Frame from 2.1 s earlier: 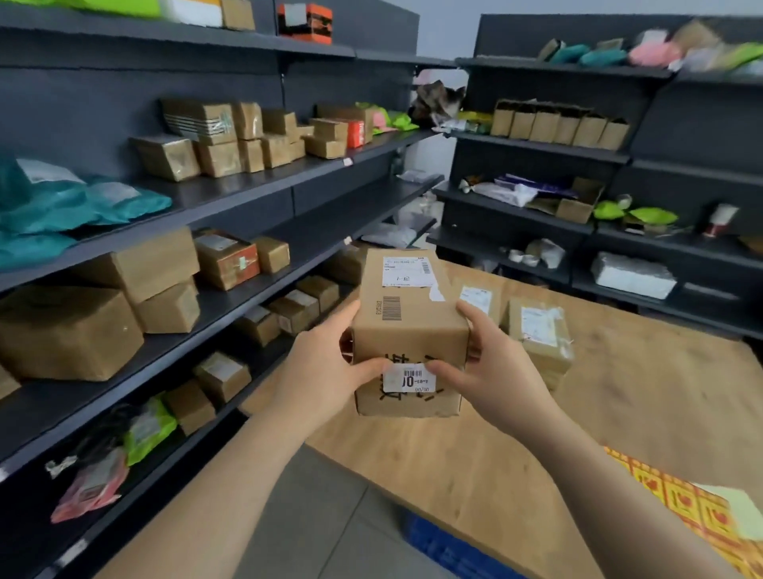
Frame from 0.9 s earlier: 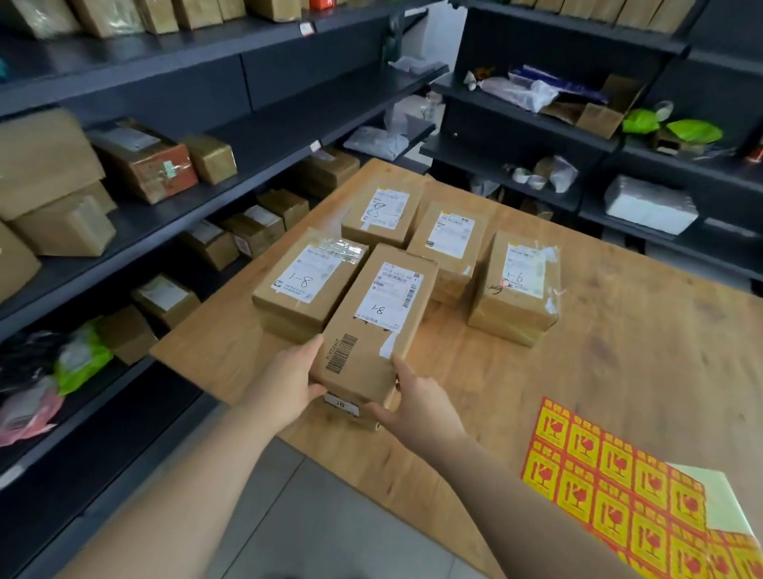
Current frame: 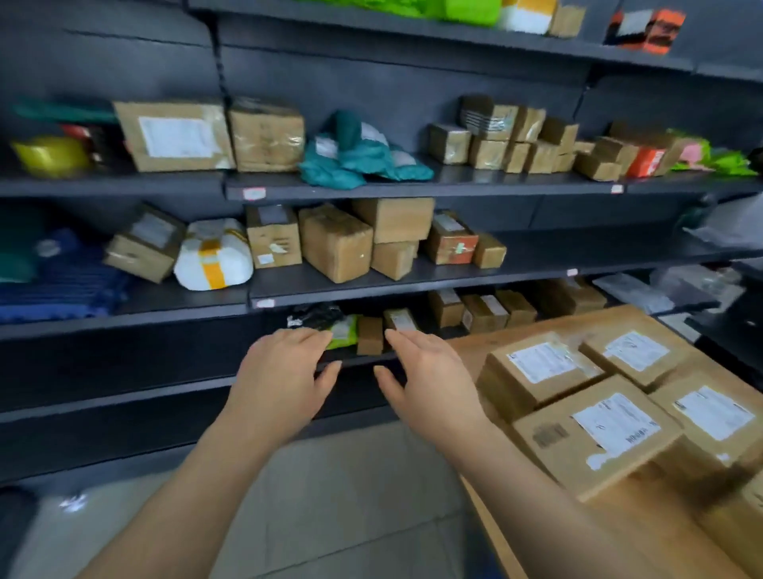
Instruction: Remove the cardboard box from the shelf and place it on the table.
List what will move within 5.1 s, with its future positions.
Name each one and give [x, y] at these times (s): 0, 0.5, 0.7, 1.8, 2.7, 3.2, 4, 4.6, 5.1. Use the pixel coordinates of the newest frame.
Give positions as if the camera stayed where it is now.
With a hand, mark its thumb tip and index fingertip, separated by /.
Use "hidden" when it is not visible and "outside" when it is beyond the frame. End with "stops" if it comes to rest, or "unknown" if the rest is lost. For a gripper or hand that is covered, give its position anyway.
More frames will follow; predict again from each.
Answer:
small cardboard box with red-marked label: hidden hidden hidden hidden hidden hidden [230, 355] [624, 480] outside
left hand: [332, 370]/[324, 353] outside unknown
right hand: [378, 366]/[388, 339] outside outside unknown

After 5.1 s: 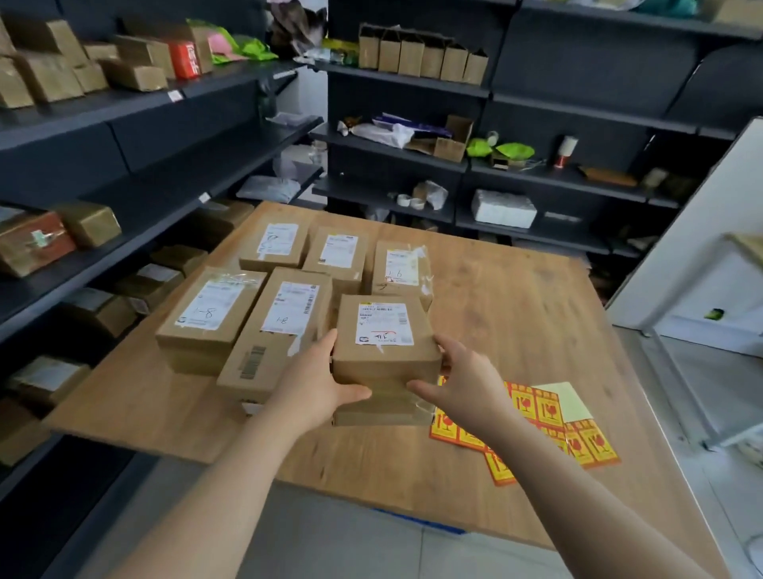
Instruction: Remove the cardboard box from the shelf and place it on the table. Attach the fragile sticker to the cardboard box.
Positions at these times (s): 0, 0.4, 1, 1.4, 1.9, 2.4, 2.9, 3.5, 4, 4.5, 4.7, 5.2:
small cardboard box with red-marked label: [384, 352] [381, 355] [375, 351] [367, 351] stops
full sheet of fragile stickers: [515, 412] [515, 412] [515, 412] [515, 412] [500, 416] [497, 421] [491, 440] [463, 417] stops
partly used fragile sticker sheet: [572, 430] [572, 430] [572, 430] [572, 430] [572, 430] [572, 430] [572, 430] [555, 439] [557, 458] stops
left hand: [374, 391]/[349, 325] [362, 391]/[341, 337] [357, 380]/[339, 343] [437, 354]/[431, 330] [491, 421]/[478, 379] [491, 428]/[472, 382] [511, 383]/[508, 381] [561, 434]/[555, 403] [565, 450]/[563, 415] [563, 451]/[563, 416] [564, 452]/[562, 413] [565, 451]/[560, 410]
right hand: [410, 384]/[423, 345] [399, 390]/[414, 353] [394, 381]/[410, 352] [479, 381]/[487, 357] [556, 405]/[558, 393] [550, 399]/[550, 383] [549, 383]/[544, 376] [586, 426]/[580, 422] [594, 439]/[585, 437] [595, 441]/[592, 438] stops

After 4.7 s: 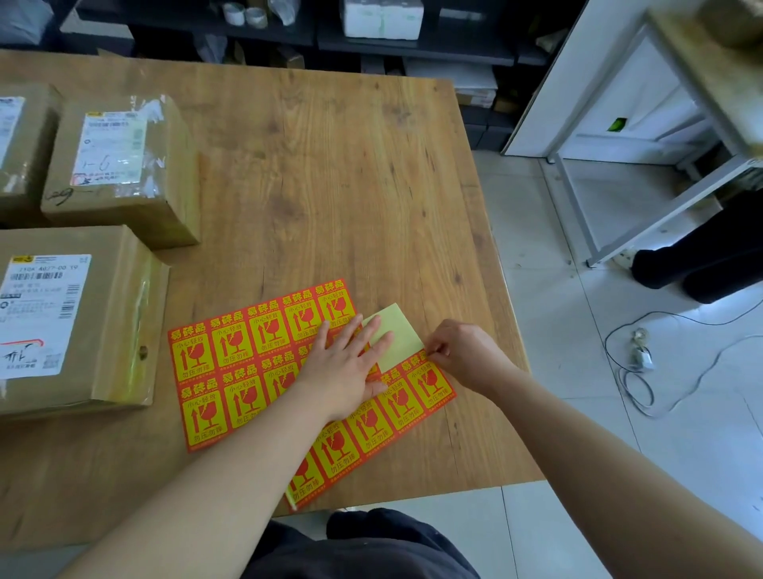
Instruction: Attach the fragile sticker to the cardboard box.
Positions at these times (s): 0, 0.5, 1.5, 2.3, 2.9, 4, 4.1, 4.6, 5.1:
partly used fragile sticker sheet: [362, 408] [362, 408] [364, 409] [364, 408] [359, 411] [300, 401] stops
red and yellow fragile sticker: [429, 380] [429, 379] [431, 382] [435, 388] [448, 356] [8, 263] outside outside outside
left hand: [389, 378]/[391, 326] [390, 377]/[389, 323] [390, 378]/[390, 322] [391, 390]/[394, 340] [394, 383]/[392, 333] [55, 274]/[59, 300] [37, 274]/[42, 297] [41, 228]/[24, 262] [29, 247]/[23, 267]
right hand: [429, 353]/[424, 352] [430, 356]/[426, 353] [433, 354]/[432, 356] [447, 371]/[446, 373] [461, 321]/[459, 322] [114, 259]/[118, 278] [98, 262]/[102, 281] [103, 228]/[111, 259] [90, 246]/[106, 277]

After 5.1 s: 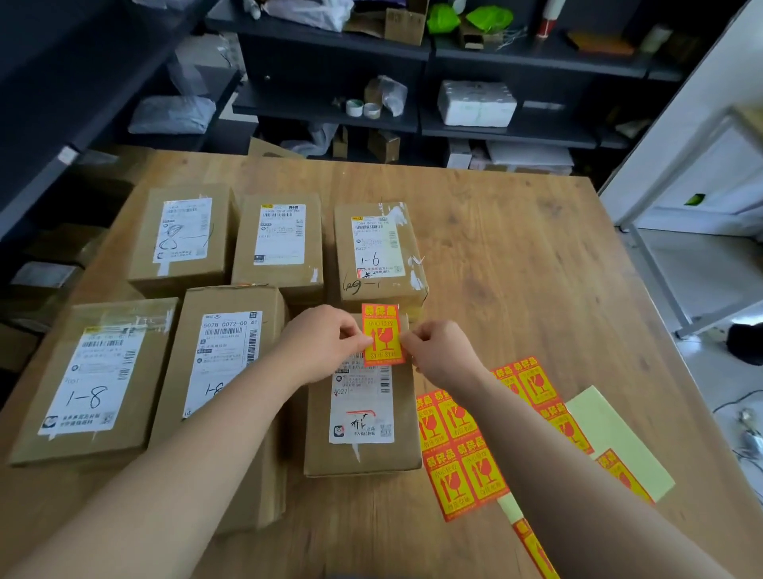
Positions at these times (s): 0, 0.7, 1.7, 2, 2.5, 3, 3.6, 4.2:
red and yellow fragile sticker: [381, 333] [335, 444] [367, 437] [394, 436] stops
left hand: [374, 336]/[364, 350] [321, 434]/[307, 457] [353, 428]/[335, 453] [384, 426]/[361, 456] [387, 425]/[366, 451] [389, 426]/[366, 455] [390, 424]/[369, 453] [390, 427]/[356, 444]
right hand: [404, 334]/[410, 359] [360, 432]/[361, 455] [392, 433]/[394, 458] [415, 430]/[416, 452] [415, 426]/[418, 450] [421, 423]/[425, 451] [420, 421]/[423, 444] [410, 424]/[424, 434]

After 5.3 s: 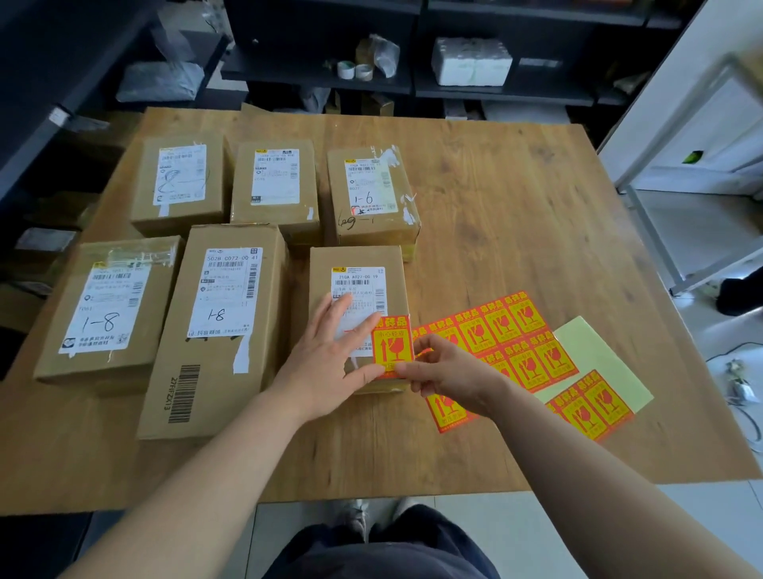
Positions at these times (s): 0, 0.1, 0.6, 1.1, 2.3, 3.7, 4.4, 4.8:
small cardboard box with red-marked label: [359, 310] [359, 310] [359, 310] [354, 318] [501, 128] [509, 136] stops
taped cardboard box marked 1-6: [373, 197] [373, 197] [373, 197] [373, 197] [373, 197] [373, 197] [381, 221] [391, 254]
red and yellow fragile sticker: [392, 345] [393, 347] [391, 348] [386, 346] [539, 128] [540, 136] stops
left hand: [382, 363]/[379, 308] [380, 364]/[376, 308] [377, 353]/[376, 315] [352, 362]/[313, 313] [506, 145]/[471, 112] [478, 144]/[465, 131] [366, 249]/[351, 242] [370, 286]/[357, 264]
right hand: [394, 358]/[403, 355] [398, 325]/[400, 345] [401, 320]/[404, 341] [399, 365]/[397, 340] [553, 122]/[547, 161] [527, 137]/[526, 146] [416, 235]/[415, 229] [426, 274]/[429, 276]

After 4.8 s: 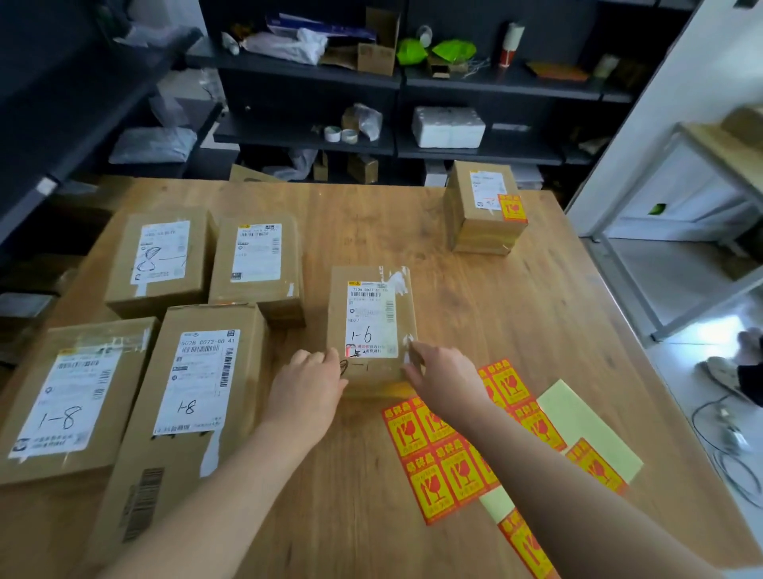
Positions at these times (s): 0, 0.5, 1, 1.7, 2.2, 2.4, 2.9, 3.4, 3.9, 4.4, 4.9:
full sheet of fragile stickers: [467, 442] [467, 442] [457, 431] [436, 425] [448, 429] stops
partly used fragile sticker sheet: [566, 466] [566, 466] [505, 470] [468, 467] [473, 467] [473, 467] [475, 469] [474, 469] [476, 470] [476, 468] [477, 462]
red and yellow fragile sticker: [597, 468] [597, 468] [597, 468] [597, 468] [597, 468] [597, 468] [597, 468] [600, 514] [603, 515] [610, 521] [678, 536]
left hand: [350, 367]/[337, 343] [442, 438]/[437, 412] [536, 508]/[524, 449] [502, 514]/[485, 466] [528, 503]/[515, 448] [528, 502]/[515, 447] [536, 503]/[529, 448] [536, 502]/[529, 448] [535, 501]/[528, 447] [542, 507]/[526, 449] [543, 508]/[527, 449]
right hand: [406, 353]/[410, 353] [511, 393]/[509, 372] [596, 466]/[587, 441] [585, 489]/[568, 473] [570, 475]/[560, 468] [570, 473]/[558, 456] [567, 462]/[559, 460] [566, 459]/[557, 456] [567, 462]/[564, 464] [569, 475]/[562, 477] [625, 479]/[628, 480]

